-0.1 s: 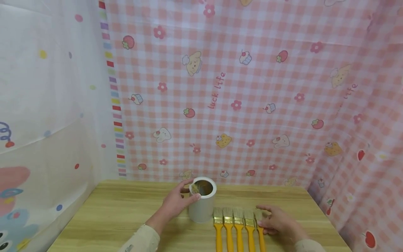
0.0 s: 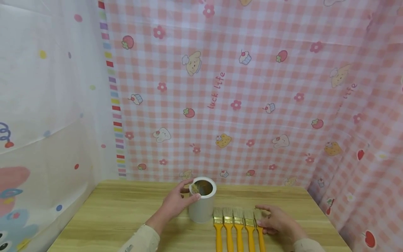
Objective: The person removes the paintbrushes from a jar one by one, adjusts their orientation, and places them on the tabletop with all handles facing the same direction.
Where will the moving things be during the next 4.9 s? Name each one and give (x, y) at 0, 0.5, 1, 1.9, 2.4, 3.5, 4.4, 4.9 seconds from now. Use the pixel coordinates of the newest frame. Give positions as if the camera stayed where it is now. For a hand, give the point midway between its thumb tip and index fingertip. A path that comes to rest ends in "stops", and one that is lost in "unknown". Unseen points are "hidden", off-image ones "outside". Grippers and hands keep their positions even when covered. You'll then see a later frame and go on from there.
narrow yellow-handled paintbrush: (195, 190) (195, 190) (195, 190) (195, 190) (195, 190) (195, 188) (262, 190) (271, 230)
right hand: (252, 210) (251, 212) (251, 212) (254, 208) (218, 177) (195, 185) (263, 173) (265, 210)

